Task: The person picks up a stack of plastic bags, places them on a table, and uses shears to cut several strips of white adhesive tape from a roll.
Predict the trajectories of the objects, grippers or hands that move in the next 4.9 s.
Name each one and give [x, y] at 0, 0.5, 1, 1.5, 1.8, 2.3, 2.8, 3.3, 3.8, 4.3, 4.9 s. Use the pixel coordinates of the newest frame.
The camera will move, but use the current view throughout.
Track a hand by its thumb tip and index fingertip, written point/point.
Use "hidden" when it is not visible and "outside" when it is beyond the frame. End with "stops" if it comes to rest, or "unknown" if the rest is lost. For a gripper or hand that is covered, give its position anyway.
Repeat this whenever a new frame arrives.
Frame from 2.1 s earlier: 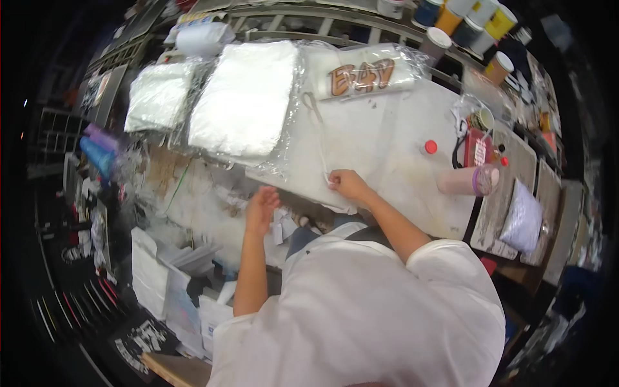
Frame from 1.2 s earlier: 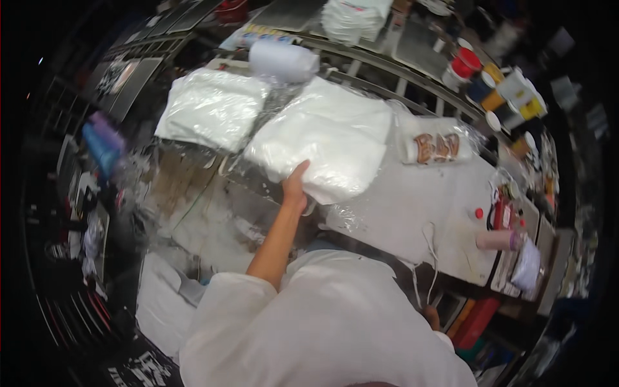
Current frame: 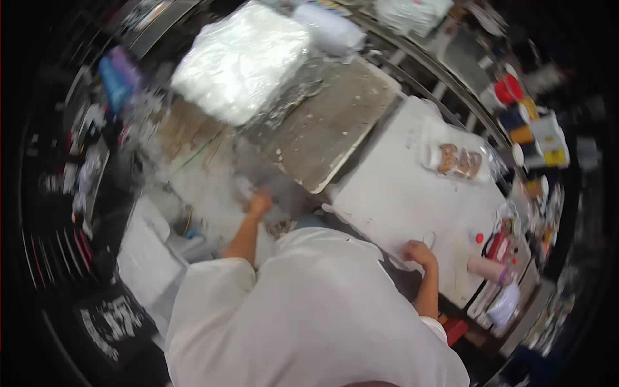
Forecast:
white fabric strip: hidden hidden hidden [366, 57] [373, 58] [373, 61] [380, 57] [338, 137] [342, 151] [350, 174] [353, 175]
left hand: [249, 191]/[252, 192] [273, 230]/[275, 233] [261, 217]/[262, 222] [240, 216]/[242, 220] [245, 228]/[244, 230] [269, 203]/[267, 203] [283, 196]/[281, 195] [334, 118]/[347, 127] [310, 101]/[316, 105] [323, 66]/[317, 63] [329, 101]/[329, 102]
right hand: [401, 247]/[401, 251] [348, 185]/[351, 182] [365, 148]/[364, 150] [364, 59]/[361, 61] [368, 59]/[365, 58] [357, 64]/[359, 66] [396, 56]/[396, 55] [344, 136]/[348, 121] [374, 196]/[372, 198] [396, 216]/[396, 213] [401, 217]/[401, 214]

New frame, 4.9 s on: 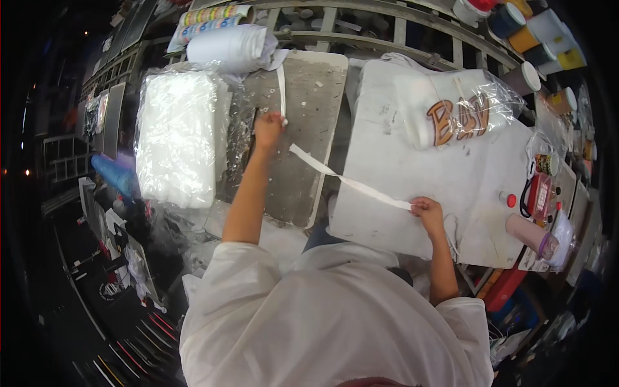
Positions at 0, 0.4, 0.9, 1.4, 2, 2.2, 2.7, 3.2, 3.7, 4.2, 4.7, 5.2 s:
white fabric strip: [346, 180] [356, 172] [378, 181] [352, 190] [364, 199] [356, 188] [368, 195] [391, 209] [390, 203] [392, 216] stops
white fabric strip: [281, 89] [278, 137] [278, 159] stops
large metal shears: [257, 121] [257, 121] [258, 128] [301, 195] [430, 262] [446, 251] [444, 251] [456, 253] [458, 265] [455, 272] [447, 281] [452, 276]
left hand: [282, 117]/[282, 118] [287, 188]/[285, 191] [258, 155]/[247, 149] [291, 224]/[296, 226] [369, 215]/[369, 205] [340, 182]/[337, 176] [388, 219]/[381, 225] [417, 239]/[417, 235] [410, 239]/[406, 235] [414, 241]/[414, 242] stops
right hand: [413, 207]/[413, 203] [416, 217]/[417, 215] [427, 235]/[430, 228] [389, 235]/[380, 235] [444, 273]/[437, 265] [461, 253]/[451, 253] [449, 266]/[446, 249] [467, 272]/[457, 257] [468, 281]/[460, 270] [475, 282]/[455, 278] [472, 292]/[447, 292] [475, 281]/[451, 284]

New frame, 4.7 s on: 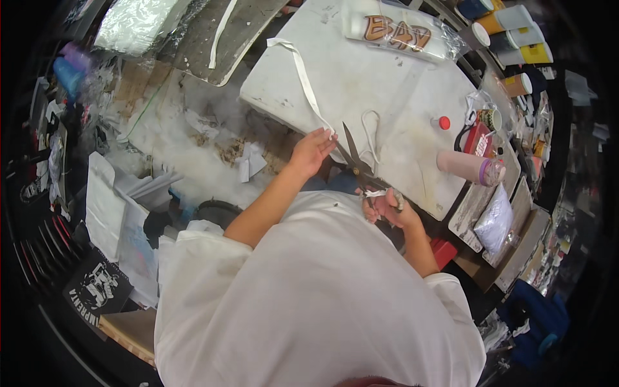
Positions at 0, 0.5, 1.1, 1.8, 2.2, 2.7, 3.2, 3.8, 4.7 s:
white fabric strip: [305, 82] [305, 80] [305, 80] [305, 82] [306, 85] [317, 91] [318, 91] [326, 96] [329, 105]
left hand: [325, 131]/[326, 129] [325, 128]/[327, 127] [323, 131]/[326, 132] [323, 136]/[325, 133] [330, 144]/[330, 139] [333, 149]/[333, 143] [335, 150]/[337, 146] [342, 156]/[344, 152] [346, 168]/[349, 163]
right hand: [394, 188]/[360, 192] [398, 176]/[366, 184] [406, 175]/[370, 188] [397, 176]/[365, 188] [391, 174]/[361, 186] [378, 187]/[361, 190] [373, 184]/[357, 189] [367, 180]/[359, 188] [362, 171]/[356, 179]

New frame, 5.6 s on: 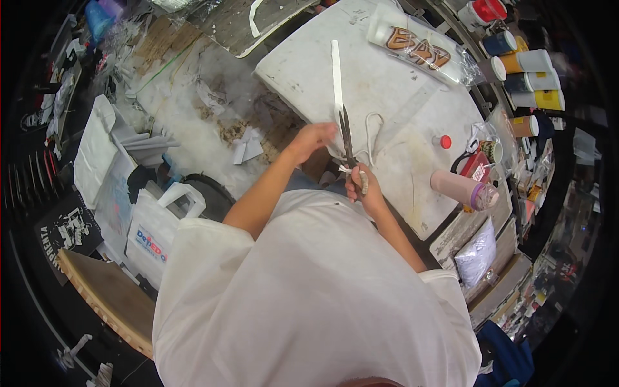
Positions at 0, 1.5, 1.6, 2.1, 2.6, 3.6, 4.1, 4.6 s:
white fabric strip: [339, 97] [338, 102] [337, 103] [336, 110] [335, 111] [336, 111] [339, 112] [343, 116]
large metal shears: [350, 158] [374, 186] [373, 188] [365, 181] [361, 181] [347, 172] [344, 164] [345, 161]
left hand: [333, 131]/[334, 129] [344, 134]/[338, 138] [338, 128]/[339, 135] [326, 138]/[339, 145] [328, 147]/[337, 151] [332, 148]/[336, 151] [336, 153]/[341, 151] [338, 158]/[342, 156]
right hand: [354, 165]/[347, 171] [390, 198]/[373, 201] [392, 201]/[370, 202] [386, 193]/[369, 204] [379, 192]/[368, 212] [362, 179]/[352, 197] [351, 171]/[344, 185] [353, 168]/[337, 180]

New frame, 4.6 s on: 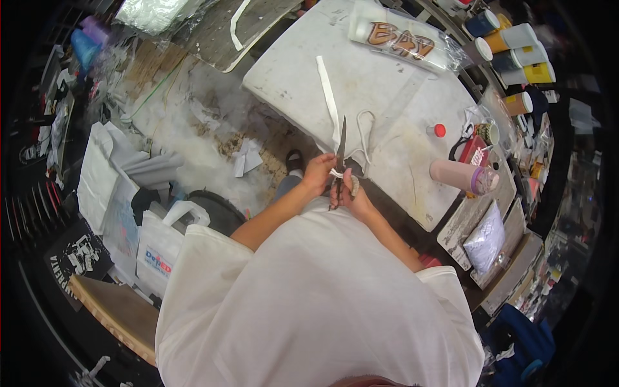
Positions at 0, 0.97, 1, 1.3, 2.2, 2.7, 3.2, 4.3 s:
white fabric strip: [335, 118] [339, 120] [338, 120] [338, 120] [340, 123] [341, 124] [339, 125] [343, 129]
left hand: [335, 159]/[338, 157] [340, 166]/[343, 163] [340, 166]/[343, 163] [340, 168]/[345, 167] [338, 139]/[341, 140] [339, 141]/[342, 142] [339, 144]/[340, 144] [340, 150]/[341, 150]
right hand: [349, 168]/[335, 181] [349, 170]/[341, 179] [349, 169]/[341, 178] [347, 170]/[342, 179] [350, 170]/[343, 180] [351, 169]/[347, 180] [348, 171]/[345, 180] [352, 162]/[347, 169]

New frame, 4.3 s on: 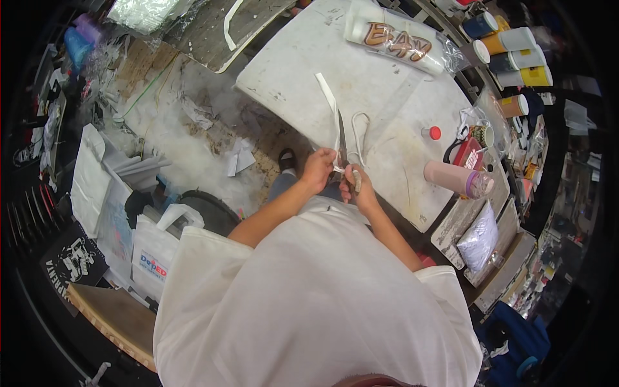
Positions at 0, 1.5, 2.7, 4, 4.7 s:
white fabric strip: [338, 131] [344, 133] [347, 140] [326, 112] [304, 82]
large metal shears: [344, 160] [352, 145] [365, 130] [376, 109] [395, 113]
left hand: [334, 152]/[335, 152] [339, 158]/[341, 154] [338, 166]/[341, 165] [315, 124]/[317, 126] [285, 46]/[281, 46]
right hand: [347, 165]/[342, 172] [356, 149]/[352, 158] [368, 131]/[365, 143] [383, 111]/[378, 128] [387, 126]/[394, 121]

